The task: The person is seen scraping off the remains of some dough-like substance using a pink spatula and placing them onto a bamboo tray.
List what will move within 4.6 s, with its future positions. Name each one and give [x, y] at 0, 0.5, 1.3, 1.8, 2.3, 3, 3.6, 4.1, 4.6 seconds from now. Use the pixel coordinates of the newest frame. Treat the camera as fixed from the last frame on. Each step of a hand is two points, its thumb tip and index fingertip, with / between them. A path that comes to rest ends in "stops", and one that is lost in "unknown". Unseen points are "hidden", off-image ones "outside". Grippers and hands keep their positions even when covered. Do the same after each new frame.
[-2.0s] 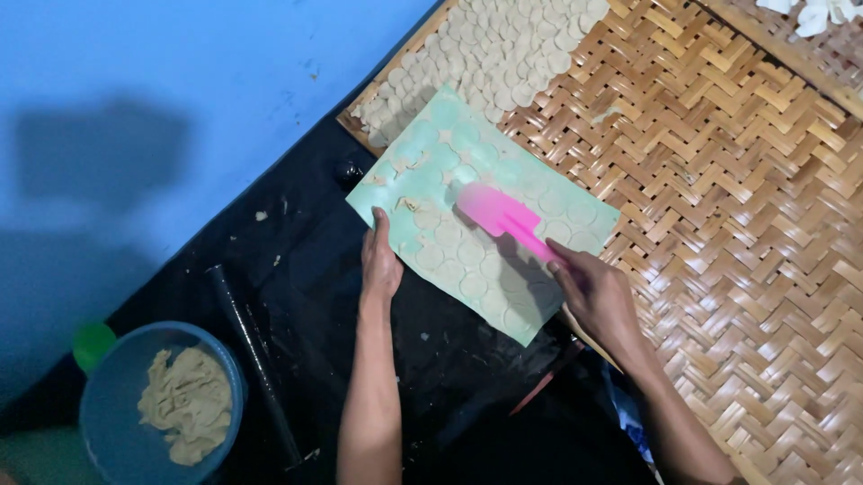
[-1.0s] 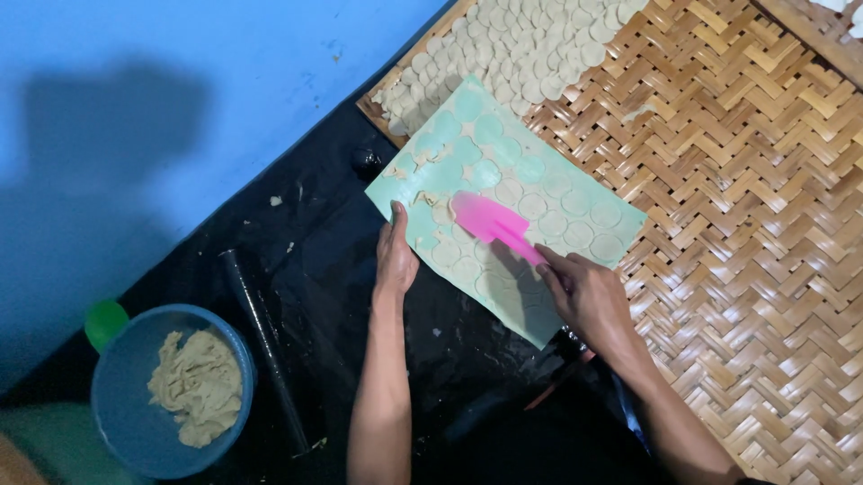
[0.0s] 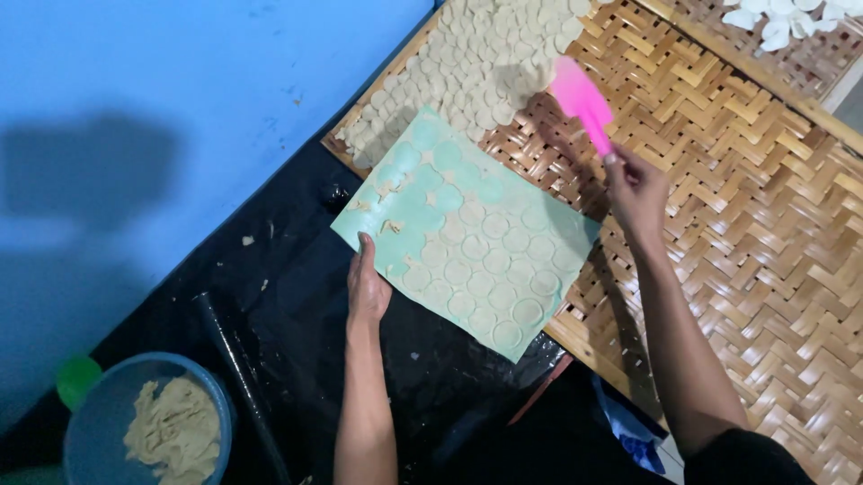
pink spatula: [584, 101] [609, 41] [575, 200] [547, 190] [499, 161] [434, 231] [527, 184] [477, 206] [521, 242]
mint green sheet with cut dough: [464, 233] [461, 233] [463, 230] [462, 229] [457, 224] [462, 225] [459, 226] [474, 223] [473, 171]
round dough piece: [545, 73] [576, 16] hidden hidden hidden hidden hidden hidden hidden
left hand: [362, 235]/[383, 224] [359, 232]/[379, 223] [358, 234]/[375, 225] [359, 233]/[377, 225] [363, 234]/[382, 225] [360, 234]/[380, 222] [363, 235]/[381, 221] [368, 240]/[392, 235] [446, 292]/[445, 269]
right hand: [610, 157]/[609, 145] [627, 83]/[633, 72] [629, 240]/[627, 223] [595, 222]/[593, 204] [540, 192]/[536, 183] [524, 277]/[482, 248] [580, 222]/[576, 211] [497, 292]/[494, 285] [464, 299]/[477, 278]

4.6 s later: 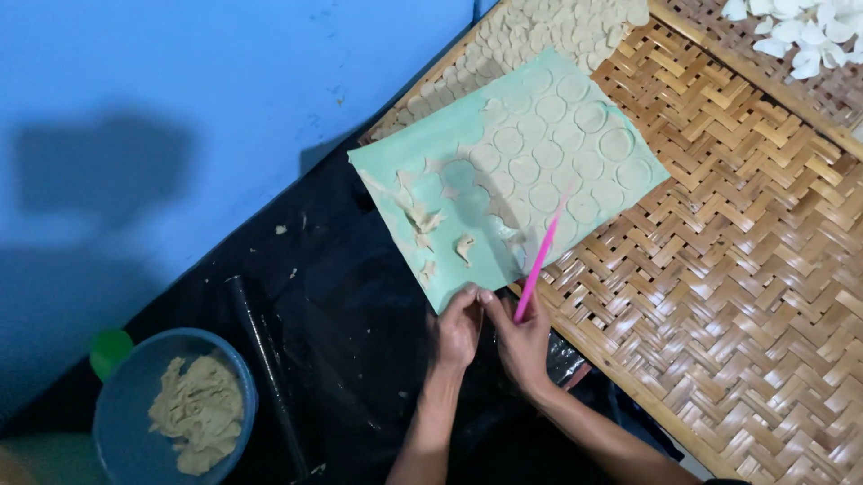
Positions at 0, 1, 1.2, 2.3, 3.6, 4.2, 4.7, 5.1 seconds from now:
pink spatula: [545, 248] [556, 229] [532, 223] [486, 260] [667, 65] [648, 42] [628, 71] [508, 233]
mint green sheet with cut dough: [502, 175] [465, 239] [449, 241] [454, 237] [453, 245] [453, 245] [453, 243] [449, 239]
round dough piece: hidden [457, 263] [442, 255] [444, 251] [642, 34] [622, 24] hidden hidden
left hand: [466, 293]/[466, 270] [429, 274]/[414, 237] [417, 269]/[399, 237] [418, 273]/[405, 240] stops
right hand: [484, 300]/[498, 280] [568, 283]/[572, 255] [582, 272]/[579, 263] [532, 302]/[522, 276] [667, 113]/[676, 98] [654, 94]/[670, 60] [634, 137]/[644, 109] [550, 285]/[545, 258]

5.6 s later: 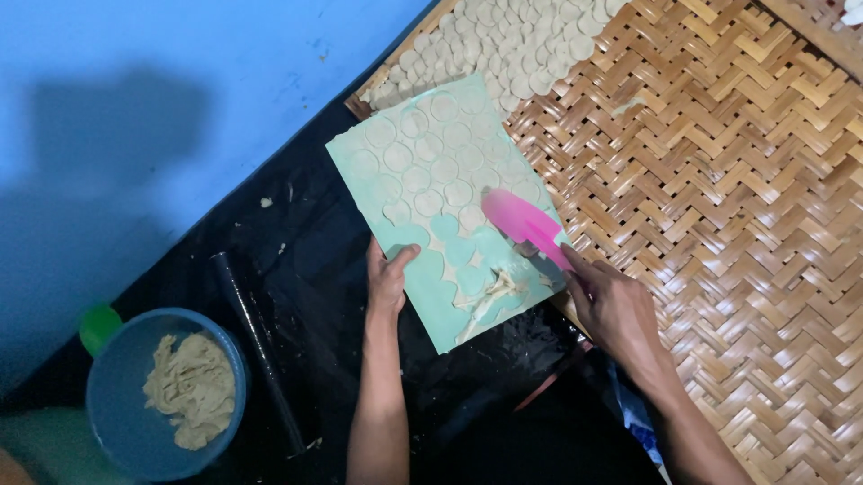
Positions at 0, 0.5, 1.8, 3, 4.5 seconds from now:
pink spatula: [526, 224] [514, 223] [491, 237] [479, 242] [692, 45]
mint green sheet with cut dough: [450, 212] [450, 211] [454, 211] [459, 211] [469, 213]
round dough piece: [472, 217] [470, 216] [444, 232] [437, 232] [668, 8]
left hand: [416, 248]/[404, 215] [416, 248]/[403, 214] [415, 245]/[402, 212] [435, 253]/[393, 202] [440, 251]/[403, 207]
right hand: [570, 277]/[566, 246] [561, 277]/[555, 251] [542, 282]/[534, 260] [532, 286]/[522, 262] [690, 112]/[698, 89]

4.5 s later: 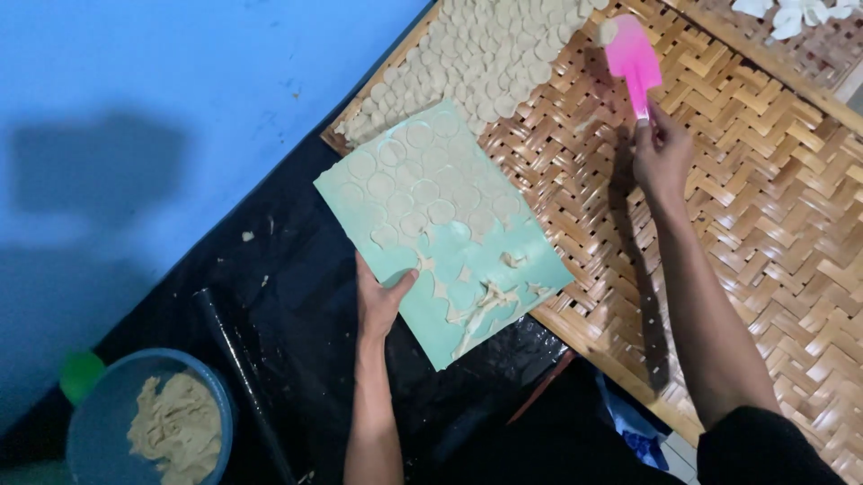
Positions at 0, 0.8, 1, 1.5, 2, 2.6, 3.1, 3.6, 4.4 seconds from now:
pink spatula: [635, 62] [644, 5] [657, 8] [579, 46] [437, 228] [439, 229] [436, 237] [483, 191] [644, 16]
round dough piece: [608, 31] outside outside outside hidden hidden hidden hidden hidden
round dough piece: hidden hidden hidden [387, 232] [391, 233] [389, 234] [388, 236] [433, 175] outside
right hand: [641, 122]/[646, 101] [673, 75]/[669, 29] [664, 74]/[669, 32] [610, 115]/[608, 86] [495, 272]/[478, 242] [496, 270]/[479, 245] [493, 272]/[477, 248] [537, 234]/[523, 217] [653, 64]/[660, 49]

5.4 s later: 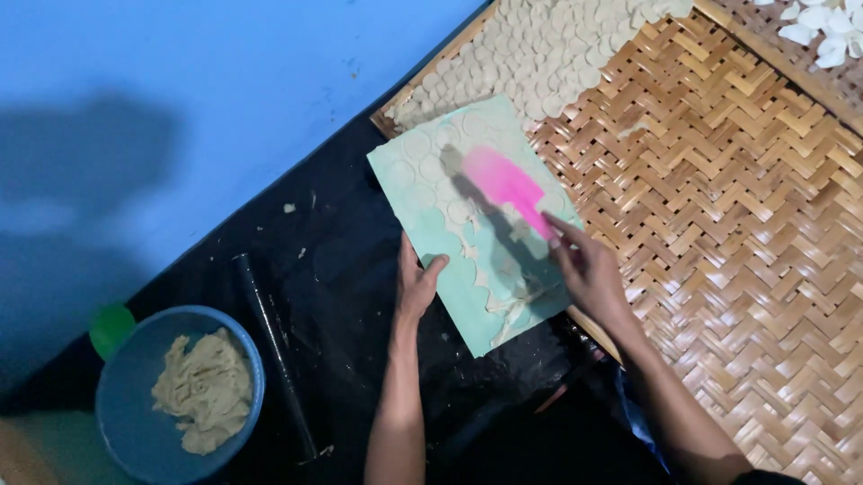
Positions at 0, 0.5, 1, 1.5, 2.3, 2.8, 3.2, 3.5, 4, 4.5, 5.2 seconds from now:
pink spatula: [510, 186] [473, 209] [466, 210] [478, 206] [695, 40] [695, 41] [624, 85] [511, 210] [518, 230] stops
round dough piece: hidden [431, 202] [426, 201] [432, 190] [661, 13] [661, 18] hidden hidden hidden hidden hidden
right hand: [552, 245]/[546, 218] [516, 259]/[510, 233] [513, 254]/[506, 233] [531, 251]/[515, 236] [703, 95]/[702, 83] [701, 105]/[711, 73] [641, 154]/[645, 123] [557, 260]/[550, 235] [575, 280]/[563, 249] stops

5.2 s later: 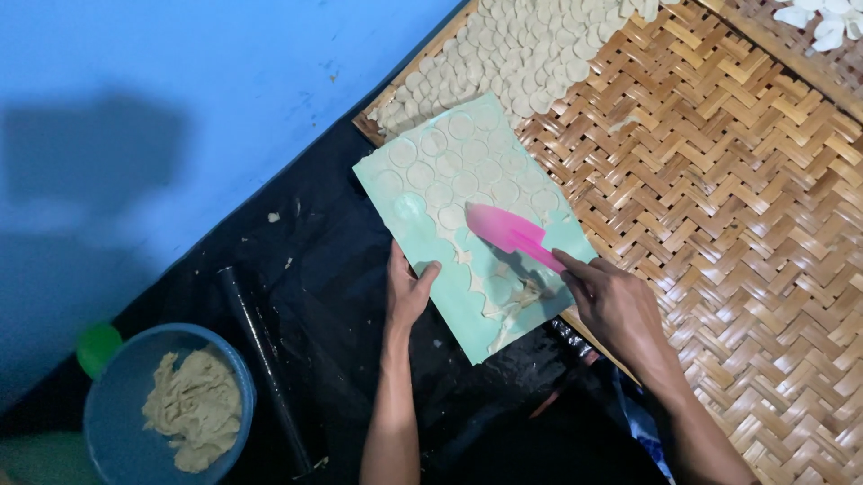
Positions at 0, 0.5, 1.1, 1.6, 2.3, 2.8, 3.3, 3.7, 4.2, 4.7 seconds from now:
pink spatula: [511, 232] [507, 226] [495, 221] [498, 222] [690, 61] [709, 32] [723, 29] [541, 175] [531, 213] [513, 223]
round dough piece: [452, 217] [449, 216] [449, 217] [449, 216] [666, 26] outside outside outside hidden hidden
right hand: [566, 278]/[555, 253] [559, 274]/[550, 246] [545, 264]/[536, 242] [557, 268]/[546, 248] [691, 119]/[694, 101] [713, 81]/[719, 65] [715, 110]/[732, 64] [585, 231]/[582, 207] [571, 267]/[568, 242] [564, 267]/[559, 250]

